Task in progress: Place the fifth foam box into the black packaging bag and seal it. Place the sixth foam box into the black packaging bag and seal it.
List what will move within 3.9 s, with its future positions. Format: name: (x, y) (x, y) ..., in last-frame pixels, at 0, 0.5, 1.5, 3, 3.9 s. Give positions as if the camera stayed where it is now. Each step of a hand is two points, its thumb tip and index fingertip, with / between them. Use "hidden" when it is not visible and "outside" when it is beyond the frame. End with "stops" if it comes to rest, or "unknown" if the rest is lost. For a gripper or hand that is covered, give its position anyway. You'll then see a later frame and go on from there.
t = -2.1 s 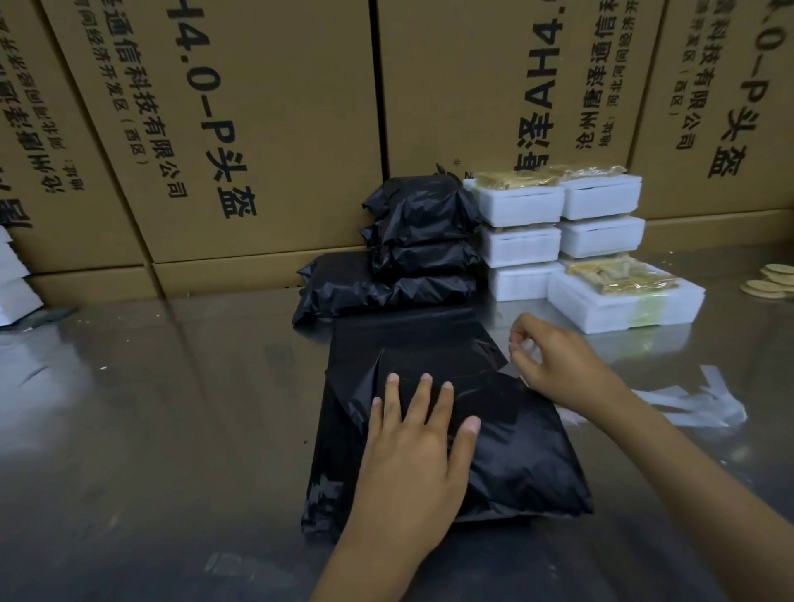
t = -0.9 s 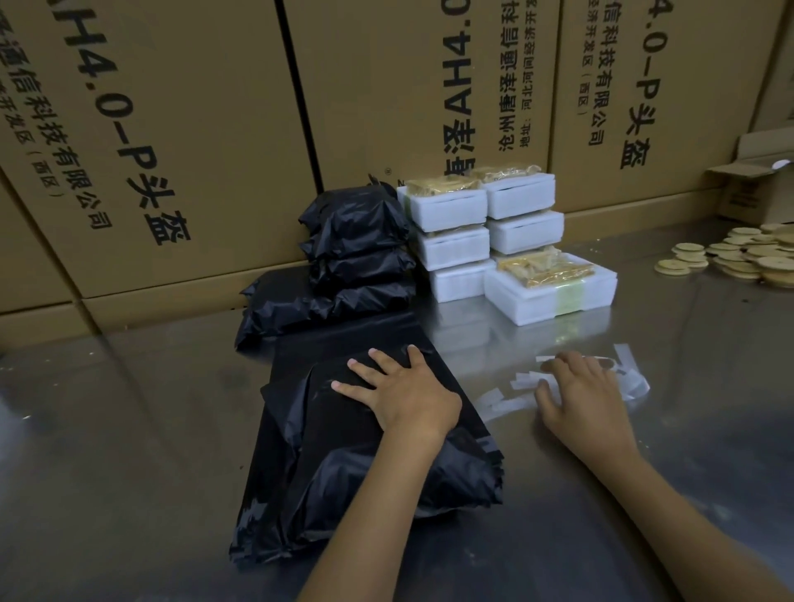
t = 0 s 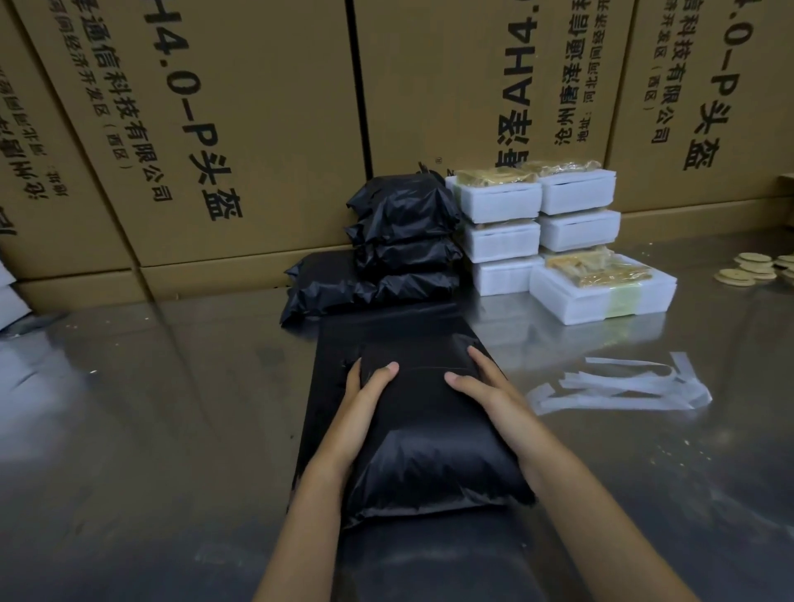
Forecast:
filled black mailer bag: (428, 428) (427, 428) (383, 356) (324, 251) (328, 251)
left hand: (402, 364)/(382, 351) (399, 365)/(376, 348) (332, 341)/(351, 345) (313, 251)/(298, 269) (402, 328)/(414, 327)
right hand: (442, 374)/(461, 339) (455, 383)/(465, 354) (423, 329)/(440, 296) (437, 347)/(402, 346) (432, 345)/(402, 349)

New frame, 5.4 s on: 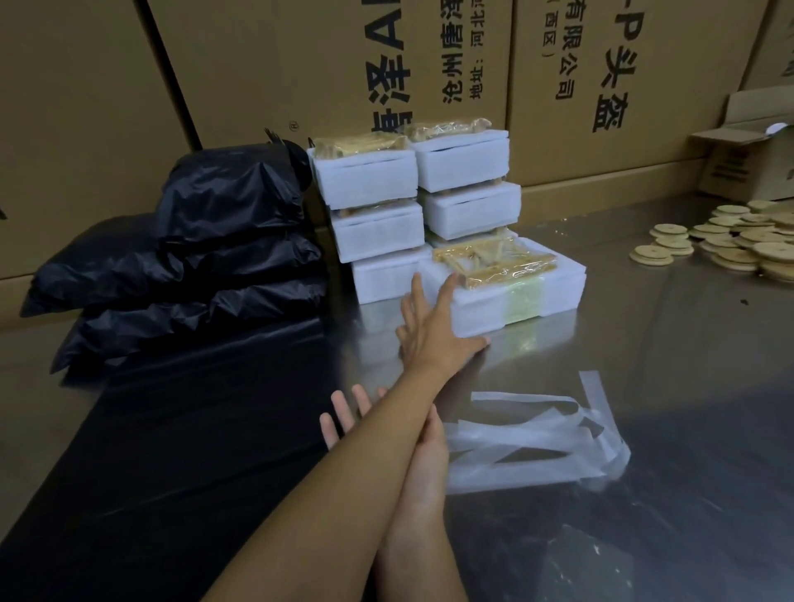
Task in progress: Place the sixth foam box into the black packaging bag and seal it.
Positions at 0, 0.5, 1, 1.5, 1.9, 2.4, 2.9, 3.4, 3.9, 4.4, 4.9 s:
white foam box with wooden parts: (502, 283) (501, 280) (478, 300) (390, 283) (265, 372) (199, 458) (318, 438) (343, 453) (341, 451) (305, 502) (263, 563)
black mailer bag: (186, 465) (186, 465) (186, 465) (186, 465) (186, 465) (186, 465) (186, 465) (142, 511) (156, 495) (146, 459) (135, 419)
left hand: (486, 339)/(457, 275) (459, 299)/(452, 282) (414, 284)/(402, 298) (369, 388)/(354, 386) (167, 515)/(228, 464) outside/(113, 486) outside/(101, 566) outside outside/(45, 576) unknown

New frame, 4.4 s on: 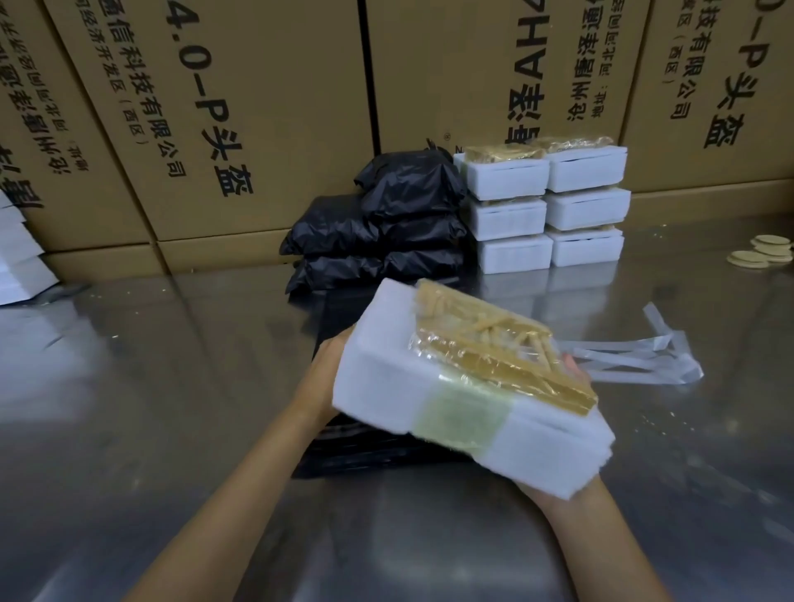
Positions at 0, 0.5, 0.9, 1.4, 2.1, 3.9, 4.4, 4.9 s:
white foam box with wooden parts: (490, 360) (472, 383) (470, 362) (503, 362) (478, 379) hidden hidden hidden
black mailer bag: (390, 332) (393, 306) (370, 350) (385, 329) (382, 331) (450, 341) (428, 338) (419, 349)
white adhesive liner strip: hidden hidden hidden hidden hidden (426, 450) (412, 433) (414, 456)

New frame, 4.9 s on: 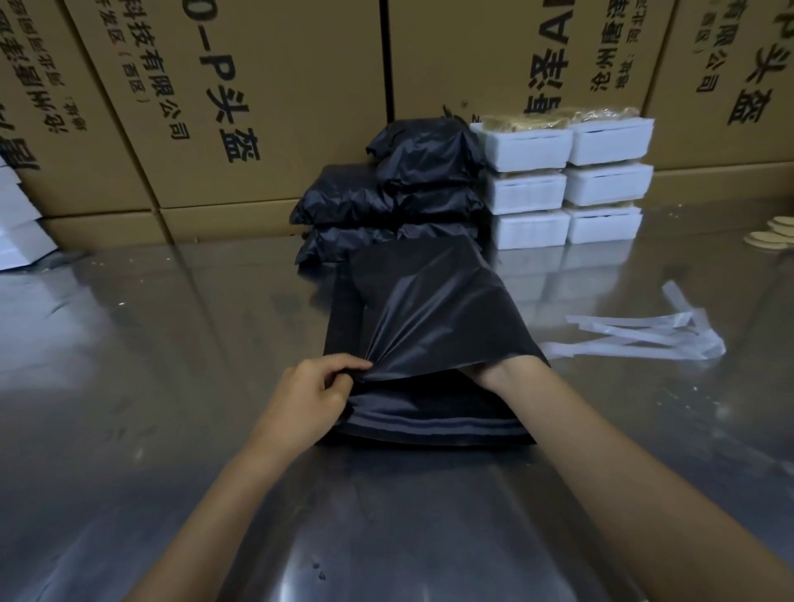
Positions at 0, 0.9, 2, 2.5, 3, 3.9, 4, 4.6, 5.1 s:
black mailer bag: (434, 323) (442, 315) (440, 348) (440, 351) (439, 355) (447, 334) (444, 337) (446, 334) (444, 345)
white adhesive liner strip: (434, 426) (445, 440) (453, 487) (452, 489) (458, 484) hidden hidden hidden hidden
left hand: (339, 374)/(374, 365) (451, 319)/(393, 273) (439, 374)/(395, 315) (398, 374)/(380, 338) (340, 437)/(387, 401) (350, 271)/(349, 272) (353, 273)/(352, 275) (375, 320)/(369, 331) (382, 335)/(381, 334)
right hand: (468, 304)/(449, 305) (433, 308)/(476, 251) (475, 366)/(510, 367) (515, 377)/(517, 314) (552, 427)/(516, 386) (543, 276)/(533, 279) (530, 274)/(519, 286) (506, 302)/(499, 323) (478, 261)/(482, 242)

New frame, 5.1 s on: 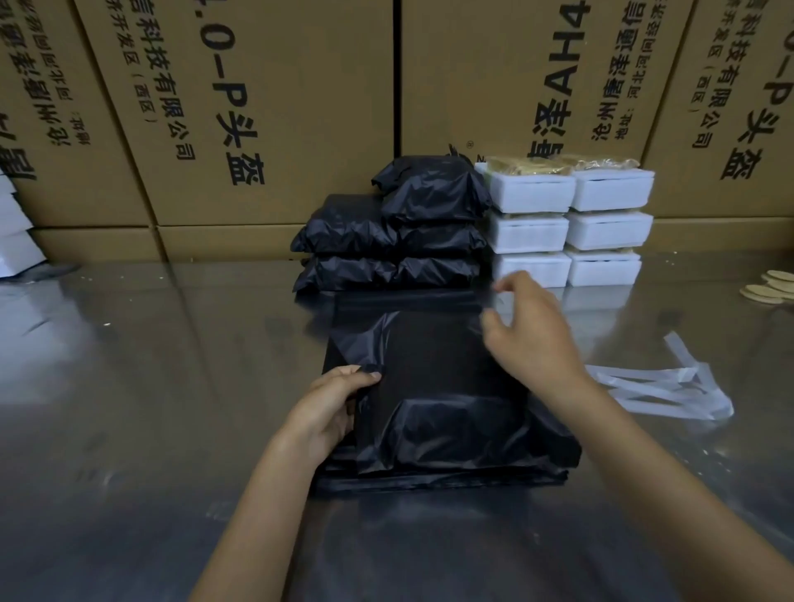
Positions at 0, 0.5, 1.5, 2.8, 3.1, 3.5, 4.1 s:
black mailer bag: (447, 391) (439, 392) (436, 397) (441, 396) (441, 397) (432, 396) (424, 397)
white adhesive liner strip: hidden hidden hidden (354, 339) (358, 325) (353, 312) (380, 294)
left hand: (382, 378)/(380, 375) (355, 354)/(339, 349) (362, 348)/(367, 343) (349, 345)/(333, 336) (355, 341)/(336, 331) (336, 349)/(336, 333) (336, 332)/(336, 352)
right hand: (487, 309)/(491, 288) (345, 346)/(344, 352) (370, 329)/(352, 335) (356, 339)/(350, 339) (362, 325)/(357, 328) (360, 305)/(356, 309) (393, 283)/(385, 283)

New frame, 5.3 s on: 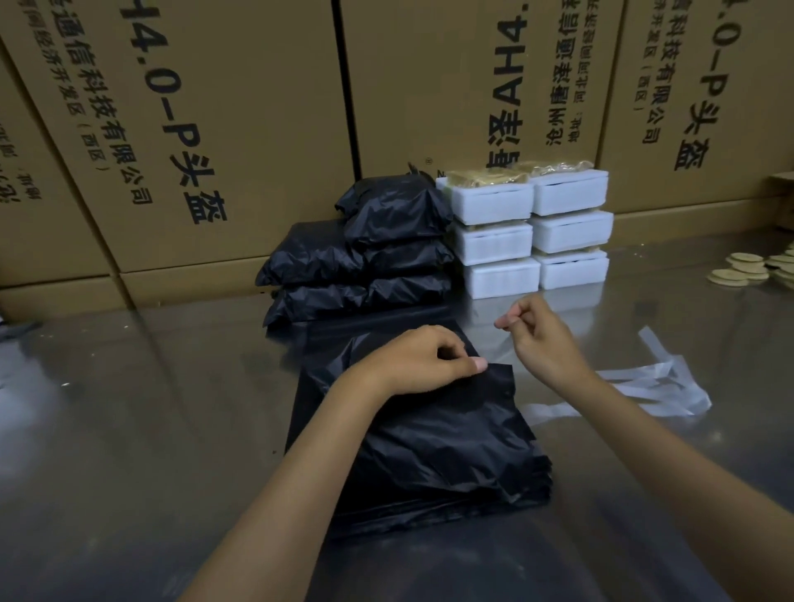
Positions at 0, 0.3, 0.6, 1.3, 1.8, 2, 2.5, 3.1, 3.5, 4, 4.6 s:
black mailer bag: (428, 416) (424, 413) (429, 412) (428, 416) (416, 414) (415, 412) (415, 415) (413, 414) (399, 409) (367, 248) (400, 170)
white adhesive liner strip: (499, 341) (511, 339) (518, 353) (592, 376) (613, 370) (609, 366) (589, 361) (589, 361) (589, 361) (589, 361) hidden
left hand: (486, 363)/(471, 373) (478, 353)/(463, 352) (476, 352)/(456, 347) (472, 319)/(456, 333) (470, 380)/(454, 332) (467, 331)/(452, 332) (381, 351)/(376, 337) (386, 350)/(373, 333) (353, 365)/(353, 382) (374, 312)/(314, 258) (380, 196)/(367, 182)
right hand: (514, 319)/(509, 319) (525, 319)/(518, 320) (537, 337)/(531, 337) (608, 385)/(600, 381) (597, 380)/(597, 375) (595, 376)/(601, 341) (522, 380)/(513, 354) (430, 353)/(450, 372) (435, 371)/(442, 390) (422, 231)/(409, 237) (425, 179)/(440, 174)

